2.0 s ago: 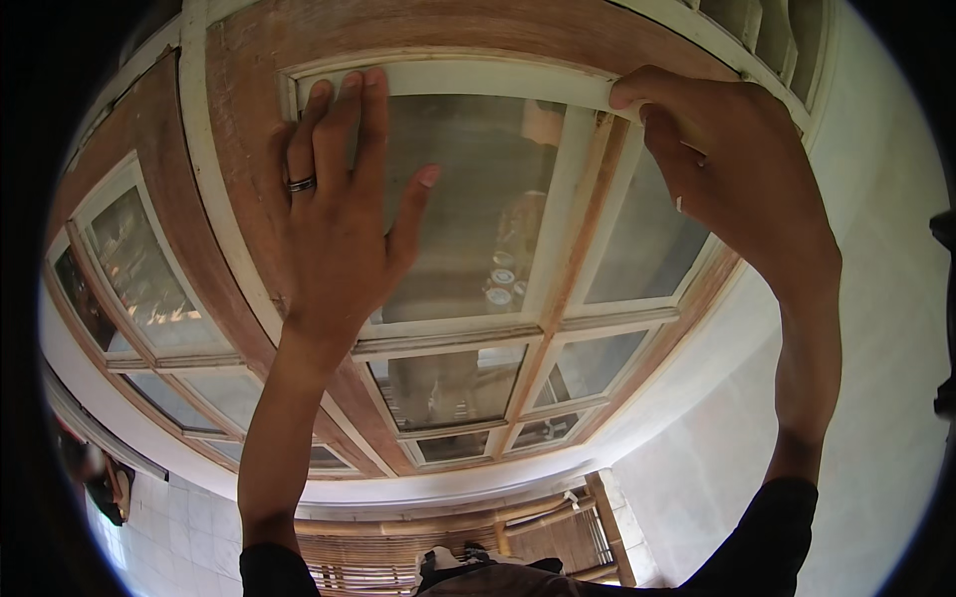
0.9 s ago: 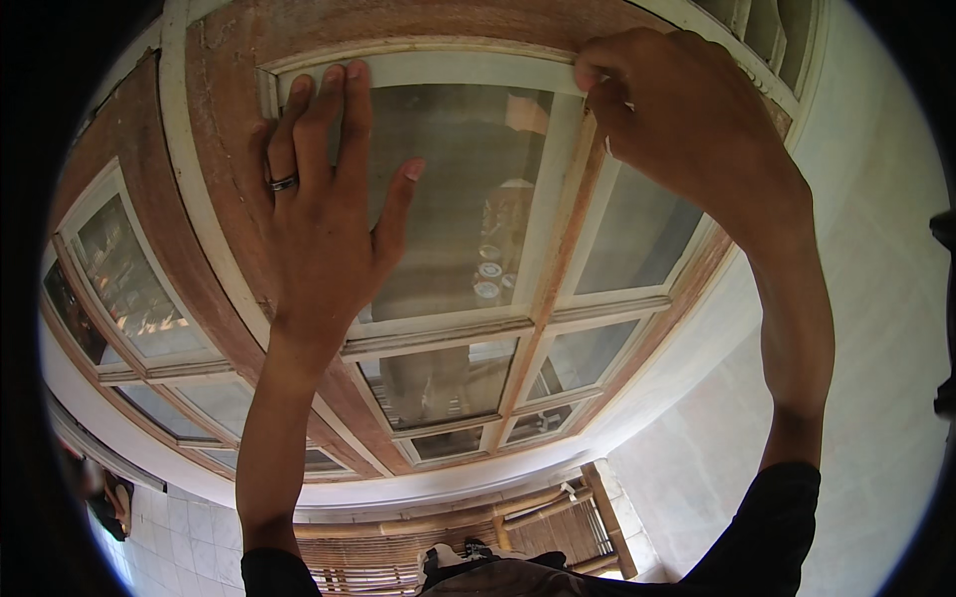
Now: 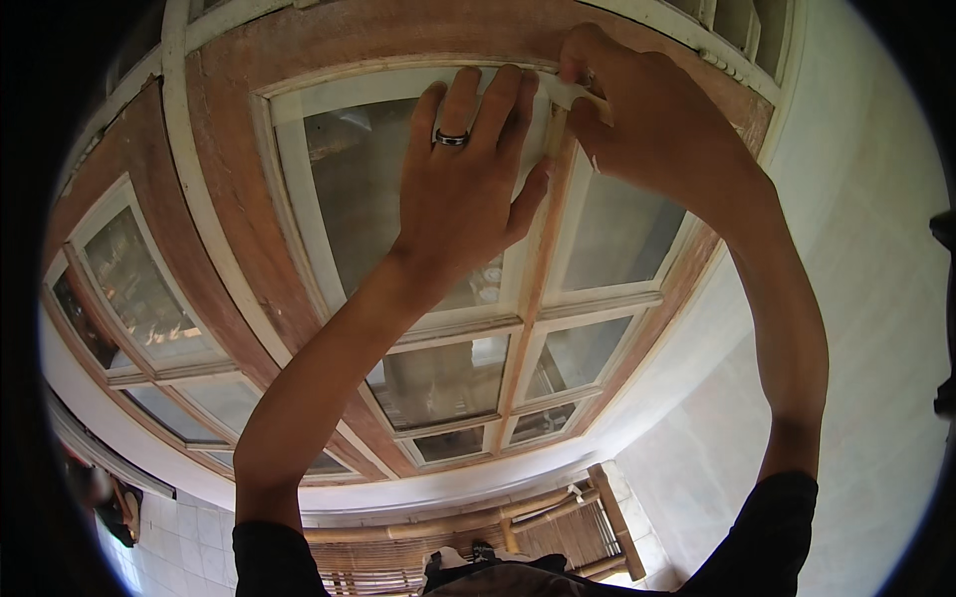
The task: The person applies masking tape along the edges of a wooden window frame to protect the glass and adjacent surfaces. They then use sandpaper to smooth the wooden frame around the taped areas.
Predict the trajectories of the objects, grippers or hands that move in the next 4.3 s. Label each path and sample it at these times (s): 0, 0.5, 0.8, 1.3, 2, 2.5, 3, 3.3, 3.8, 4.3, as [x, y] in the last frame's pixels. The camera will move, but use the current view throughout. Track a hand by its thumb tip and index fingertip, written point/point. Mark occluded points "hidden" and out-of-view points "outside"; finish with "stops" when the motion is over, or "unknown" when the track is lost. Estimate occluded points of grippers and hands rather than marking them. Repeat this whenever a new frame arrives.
roll of cream masking tape: [595, 107] [636, 121] [620, 101] [642, 112] [647, 115] [648, 109] stops
black cutter blade: hidden hidden hidden hidden hidden [556, 147] [567, 122] [565, 121] [561, 120] [561, 147]
left hand: [539, 162]/[540, 85] [596, 186]/[574, 101] [657, 164]/[596, 91] [668, 139]/[596, 112] [678, 138]/[602, 98] [673, 133]/[606, 82] [673, 117]/[600, 80] [674, 120]/[605, 81] stops
right hand: [580, 96]/[574, 78] [610, 110]/[608, 89] [600, 54]/[596, 34] outside [628, 379]/[643, 371] [534, 215]/[560, 168] [537, 185]/[570, 139] [532, 186]/[565, 138] [526, 190]/[561, 137] [545, 218]/[563, 177]

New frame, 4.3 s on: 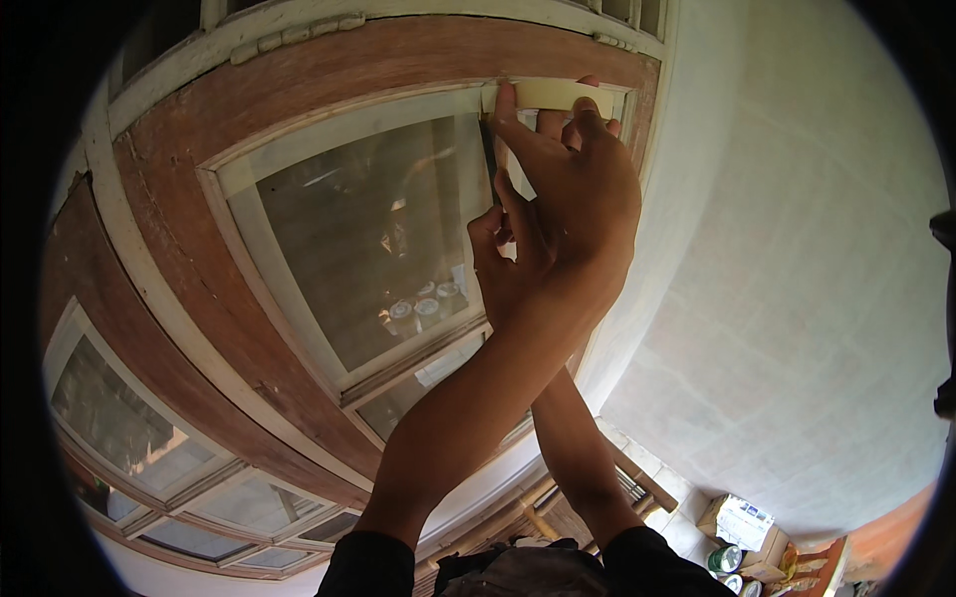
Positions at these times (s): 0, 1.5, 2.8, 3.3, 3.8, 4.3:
roll of cream masking tape: [565, 99] [475, 470] [432, 506] [464, 504] [502, 536] [497, 525]
left hand: [589, 107]/[522, 88] [479, 506]/[436, 457] [444, 533]/[409, 488] [466, 544]/[415, 501] [471, 533]/[467, 527] [477, 525]/[471, 520]
right hand: [490, 219]/[499, 179] [474, 185]/[480, 108] [285, 320]/[274, 261] [471, 531]/[466, 516] [514, 559]/[509, 550] [516, 550]/[512, 536]

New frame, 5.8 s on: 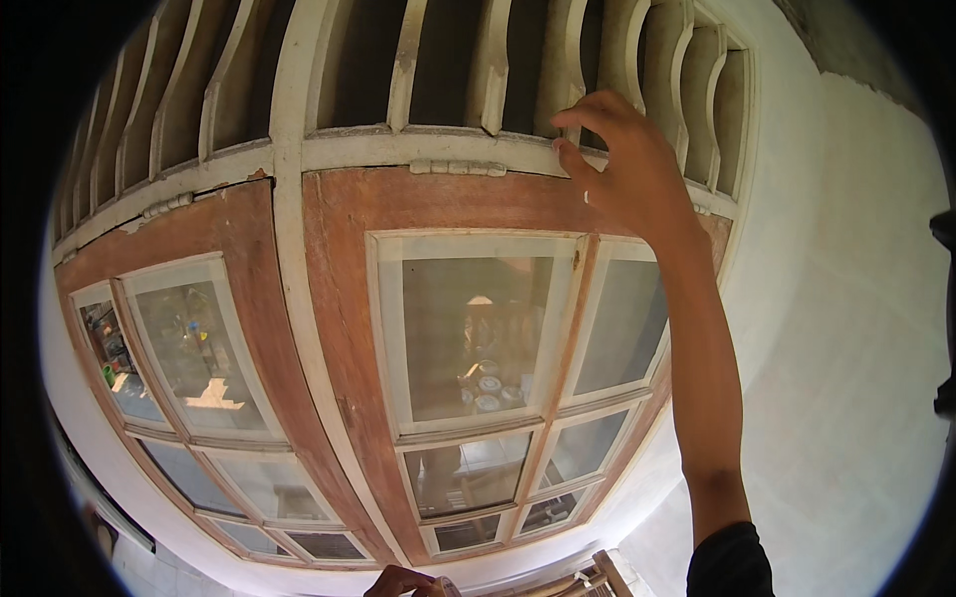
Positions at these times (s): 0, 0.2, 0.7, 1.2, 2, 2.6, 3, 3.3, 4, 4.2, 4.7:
roll of cream masking tape: [447, 588] outside outside outside outside [470, 576] [501, 515] [518, 497] [513, 486] stops
black cutter blade: hidden [598, 119] [600, 492] outside stops
left hand: [424, 588]/[426, 582] [415, 584]/[414, 582] [384, 590]/[386, 584] outside outside [465, 560]/[464, 557] [517, 441]/[515, 434] [527, 398]/[526, 389] [522, 388]/[521, 377] [521, 386]/[520, 376] [525, 395]/[518, 393]
right hand: [567, 142]/[559, 125] [571, 120]/[574, 111] [621, 501]/[611, 487] outside outside [467, 588]/[468, 583] [505, 522]/[501, 513] [514, 505]/[526, 492] [511, 494]/[523, 479] stops

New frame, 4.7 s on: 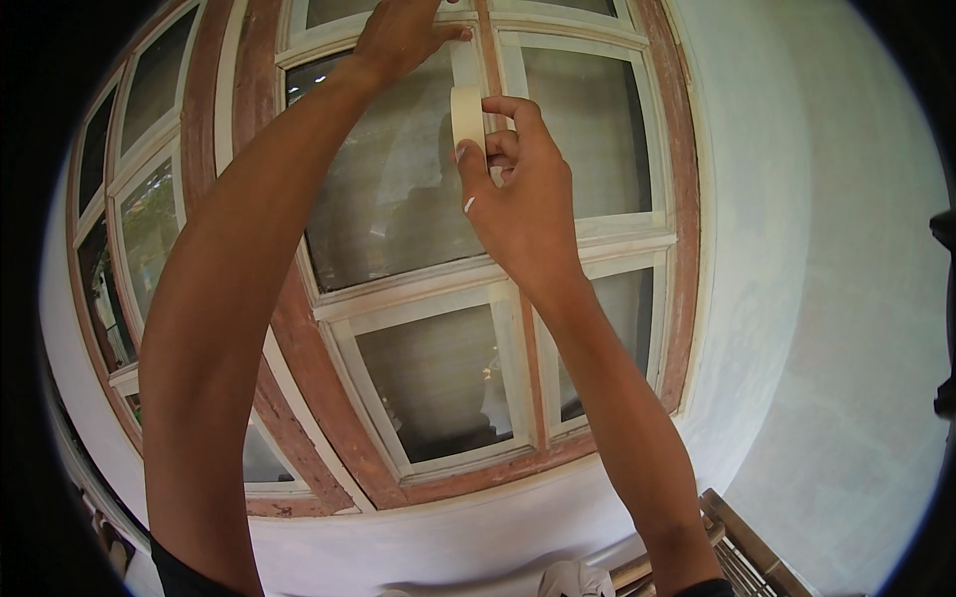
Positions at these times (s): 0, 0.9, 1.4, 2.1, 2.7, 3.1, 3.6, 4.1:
roll of cream masking tape: [468, 127] [477, 127] [485, 172] [478, 152] [488, 169] [490, 171] [493, 183] [479, 182]
left hand: [461, 29]/[443, 6] [417, 89]/[467, 52] [433, 106]/[472, 73] [447, 79]/[466, 59] [450, 86]/[470, 66] [451, 88]/[471, 68] [459, 123]/[475, 78] [451, 153]/[483, 115]
right hand: [464, 146]/[484, 113] [477, 131]/[462, 150] [474, 160]/[473, 177] [466, 148]/[461, 161] [481, 167]/[479, 179] [482, 165]/[483, 178] [488, 166]/[481, 186] [473, 193]/[481, 217]

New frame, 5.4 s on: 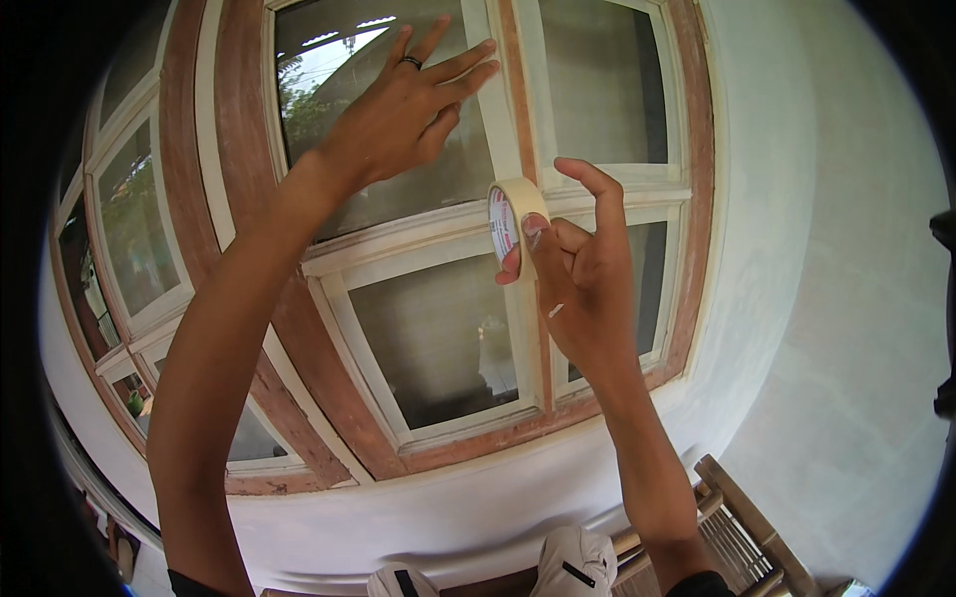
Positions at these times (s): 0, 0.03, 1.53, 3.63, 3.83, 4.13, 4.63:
roll of cream masking tape: [517, 224] [516, 227] [538, 219] hidden [540, 241] [540, 241] [551, 247]
black cutter blade: [580, 575] [580, 575] [580, 575] [579, 571] [573, 568] [591, 544] [430, 209]
left hand: [441, 99]/[494, 65] [439, 99]/[494, 65] [444, 177]/[507, 142] unknown
right hand: [531, 216]/[546, 170] [531, 216]/[538, 172] [541, 223]/[536, 187] [579, 581]/[584, 571] [579, 576]/[582, 572] [596, 547]/[603, 544] [589, 181]/[558, 165]

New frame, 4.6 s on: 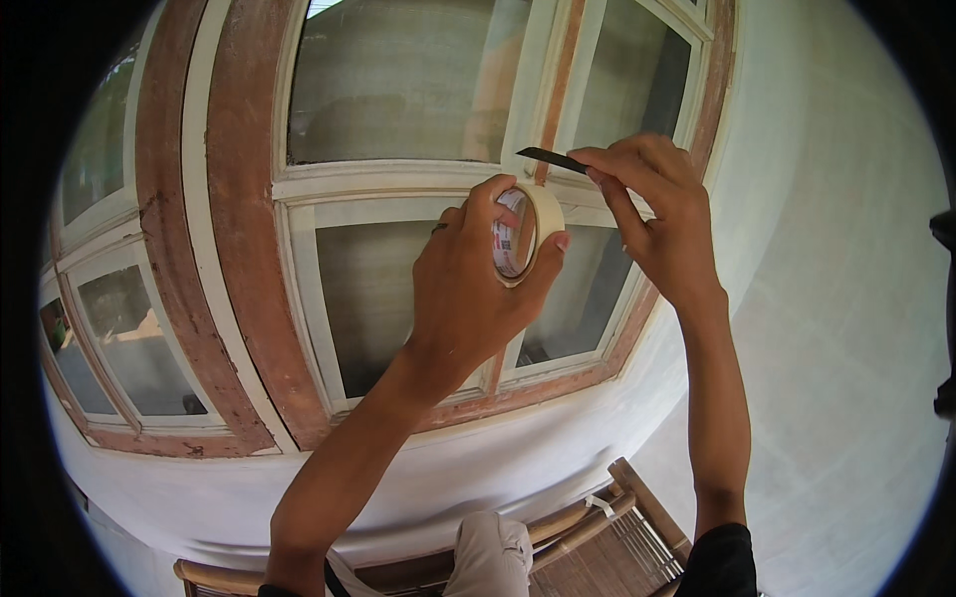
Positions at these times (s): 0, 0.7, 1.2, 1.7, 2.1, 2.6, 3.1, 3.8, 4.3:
roll of cream masking tape: [527, 233] [535, 231] [537, 230] [534, 228] [532, 226] [526, 221] [495, 405] [390, 545] [412, 585]
black cutter blade: [554, 158] [513, 168] [510, 170] [520, 172] [540, 175] [561, 180] [525, 144] [497, 478] [495, 574]
left hand: [557, 244]/[513, 185] [552, 243]/[511, 171] [551, 244]/[510, 177] [549, 244]/[511, 179] [550, 241]/[513, 182] [547, 242]/[514, 184] [510, 449]/[490, 352] [411, 575]/[363, 504] outside/[394, 551]
right hand: [603, 181]/[584, 157] [575, 165]/[557, 154] [572, 168]/[557, 157] [582, 174]/[558, 167] [593, 180]/[567, 174] [594, 181]/[574, 170] [536, 150]/[534, 152] [528, 481]/[526, 475] [499, 583]/[500, 575]

